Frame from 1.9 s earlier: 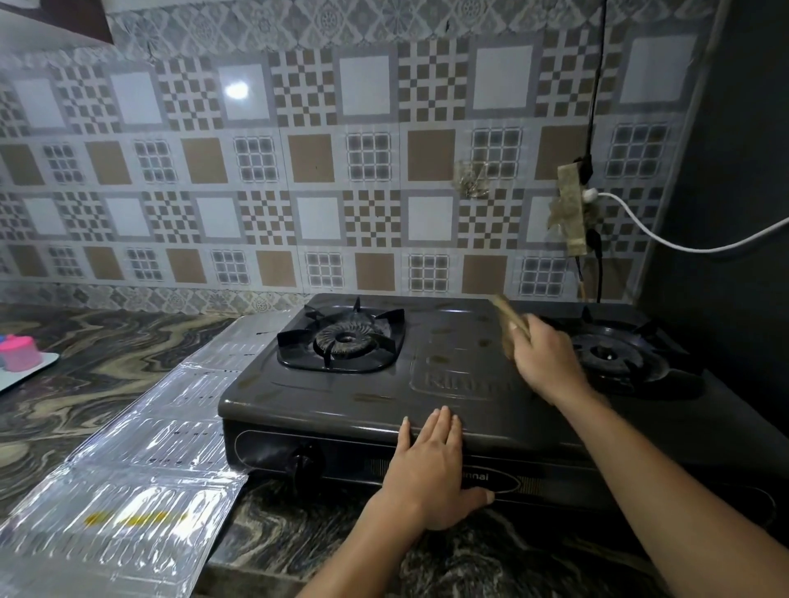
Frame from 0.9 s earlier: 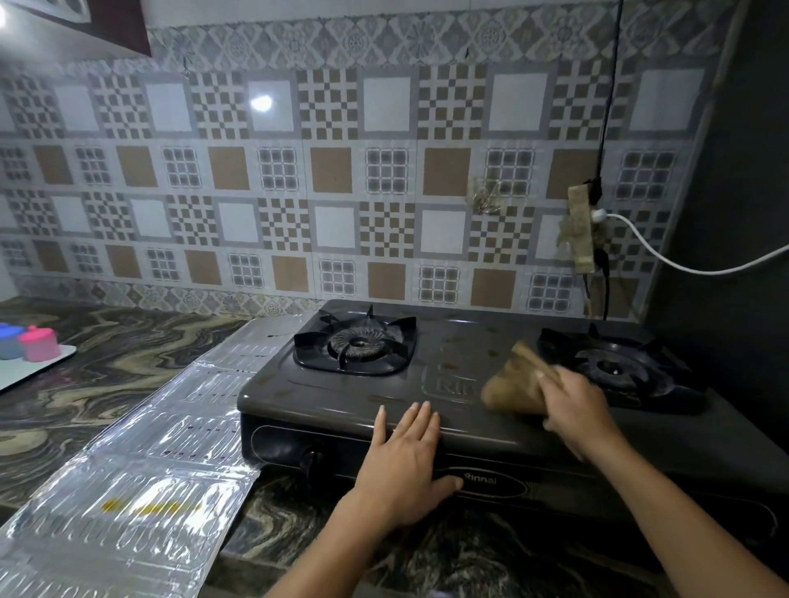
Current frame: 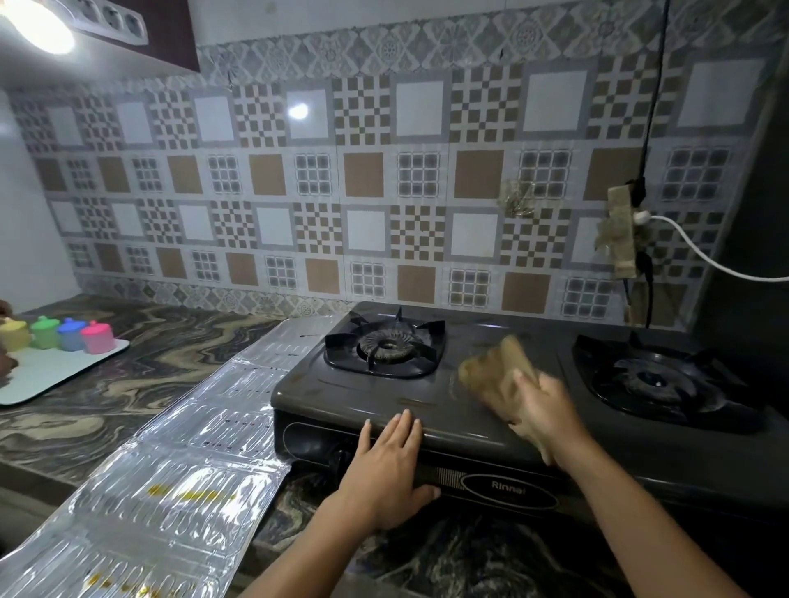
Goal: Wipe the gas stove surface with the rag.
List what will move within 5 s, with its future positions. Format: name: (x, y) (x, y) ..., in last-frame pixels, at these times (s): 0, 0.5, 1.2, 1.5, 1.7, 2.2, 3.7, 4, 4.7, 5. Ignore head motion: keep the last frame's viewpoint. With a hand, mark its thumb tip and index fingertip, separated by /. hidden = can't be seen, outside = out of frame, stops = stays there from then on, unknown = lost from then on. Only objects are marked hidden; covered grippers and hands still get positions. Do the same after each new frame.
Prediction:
brown rag: (499, 376) (467, 408) (458, 391) (442, 405) (451, 381) (401, 401) (430, 355) (408, 402) (407, 390) (384, 404)
left hand: (438, 482)/(418, 408) (436, 484)/(418, 409) (442, 476)/(417, 410) (428, 467)/(409, 404) (387, 462)/(371, 396) (379, 468)/(364, 401) (388, 468)/(364, 401) (376, 456)/(364, 397) (356, 454)/(347, 391) (338, 447)/(334, 388)
right hand: (507, 367)/(500, 385) (451, 405)/(443, 400) (432, 398)/(424, 392) (447, 402)/(438, 409) (471, 370)/(457, 380) (407, 397)/(407, 417) (425, 359)/(431, 360) (375, 412)/(372, 395) (367, 393)/(374, 386) (370, 403)/(370, 404)

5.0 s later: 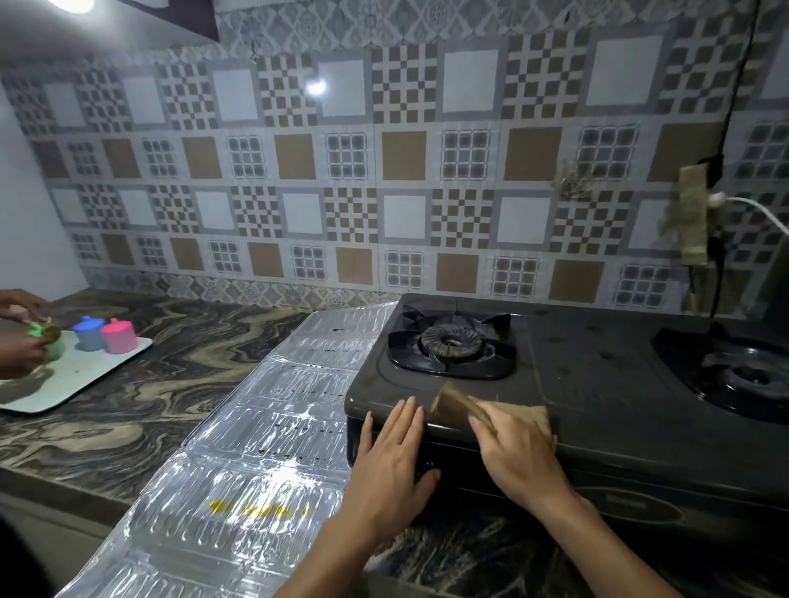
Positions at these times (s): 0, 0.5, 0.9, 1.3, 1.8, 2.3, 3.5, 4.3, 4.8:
brown rag: (483, 412) (454, 400) (411, 351) (400, 395) (359, 379) (387, 343) (513, 419) (606, 325) (600, 350)
left hand: (442, 462)/(421, 395) (383, 439)/(350, 384) (384, 450)/(346, 387) (386, 460)/(347, 390) (384, 459)/(349, 386) (379, 456)/(347, 388) (478, 458)/(456, 393) (591, 424)/(546, 377) (596, 430)/(548, 378)
right hand: (471, 411)/(463, 411) (425, 419)/(415, 406) (409, 363)/(410, 367) (417, 389)/(417, 401) (352, 388)/(341, 376) (406, 337)/(400, 354) (515, 450)/(497, 427) (613, 334)/(619, 332) (601, 318)/(602, 329)

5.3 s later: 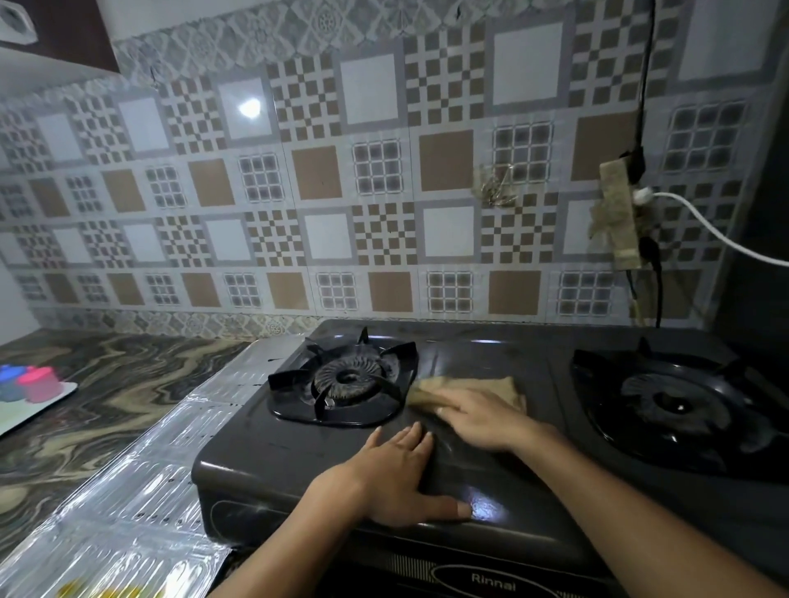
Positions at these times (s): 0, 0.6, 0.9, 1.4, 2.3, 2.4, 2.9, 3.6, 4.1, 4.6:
brown rag: (469, 392) (543, 327) (498, 341) (491, 353) (489, 361) (502, 369) (543, 301) (461, 338) (459, 324) (479, 343)
left hand: (466, 504)/(432, 421) (495, 446)/(464, 387) (493, 448)/(464, 394) (492, 454)/(463, 397) (494, 452)/(461, 398) (488, 446)/(461, 401) (493, 402)/(464, 363) (494, 401)/(462, 364) stops
right hand: (435, 403)/(422, 389) (547, 297)/(540, 309) (508, 342)/(506, 346) (476, 325)/(472, 335) (486, 332)/(481, 346) (500, 332)/(496, 340) (547, 290)/(546, 273) (472, 338)/(468, 344) (457, 325)/(451, 323) (476, 325)/(469, 328)

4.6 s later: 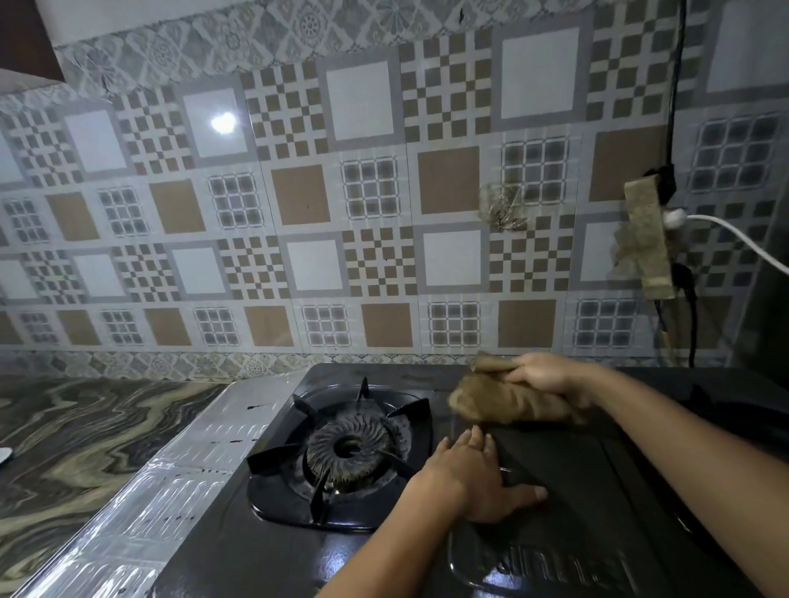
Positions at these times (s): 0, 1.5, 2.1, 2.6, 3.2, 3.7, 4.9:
brown rag: (505, 397) (433, 387) (485, 419) (495, 411) (550, 418) (462, 467) (438, 381)
left hand: (554, 494)/(492, 428) (551, 487)/(492, 430) (526, 499)/(478, 445) (534, 538)/(487, 468) (527, 566)/(477, 484) (508, 573)/(463, 498) (283, 480)/(259, 469)
right hand: (501, 375)/(490, 377) (445, 382)/(434, 371) (495, 409)/(488, 422) (476, 422)/(455, 403) (540, 387)/(524, 395) (482, 468)/(453, 468) (442, 377)/(441, 378)

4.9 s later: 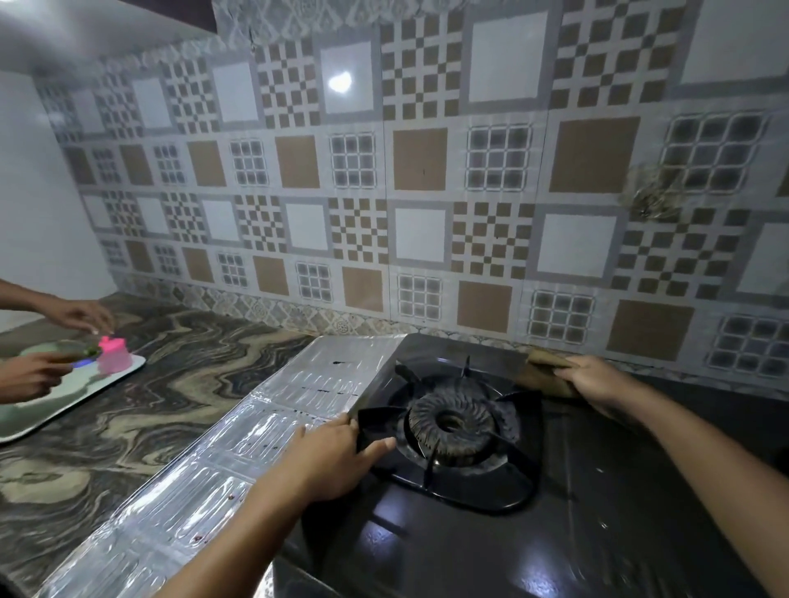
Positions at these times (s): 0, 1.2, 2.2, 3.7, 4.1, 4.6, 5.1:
brown rag: (546, 374) (482, 348) (498, 354) (456, 347) (469, 316) (401, 353) (381, 347)
left hand: (390, 439)/(361, 423) (406, 444)/(373, 420) (401, 453)/(369, 423) stops
right hand: (553, 370)/(548, 371) (491, 350)/(484, 348) (499, 345)/(502, 357) (459, 342)/(456, 345) (464, 304)/(458, 307) (404, 342)/(406, 351) (386, 346)/(384, 346)

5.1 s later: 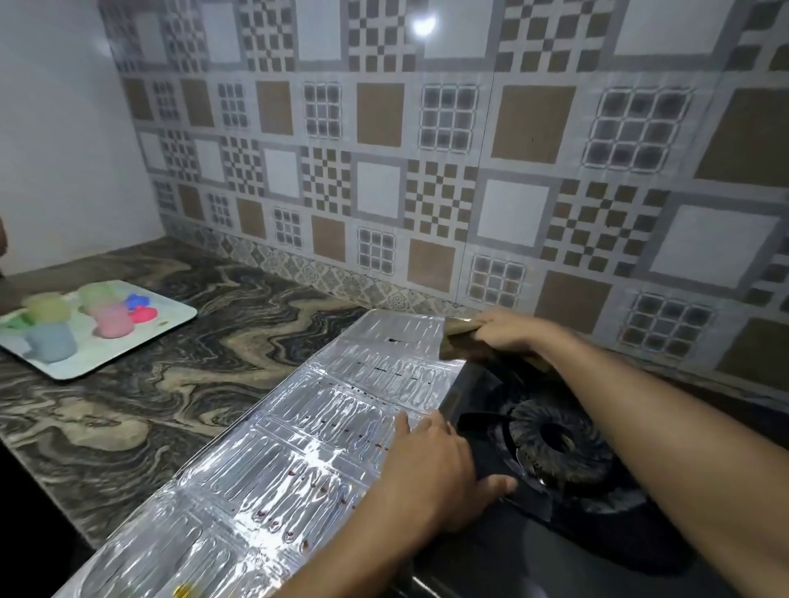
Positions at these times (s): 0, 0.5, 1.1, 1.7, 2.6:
brown rag: (466, 338) (519, 314) (599, 350) (439, 373) (385, 398)
left hand: (509, 475)/(457, 431) (495, 476)/(449, 426) (503, 531)/(454, 466) (500, 538)/(452, 453) (500, 531)/(451, 452)
right hand: (475, 338)/(468, 336) (526, 283)/(517, 290) (601, 326)/(594, 318) (471, 370)/(461, 368) (415, 397)/(416, 396)

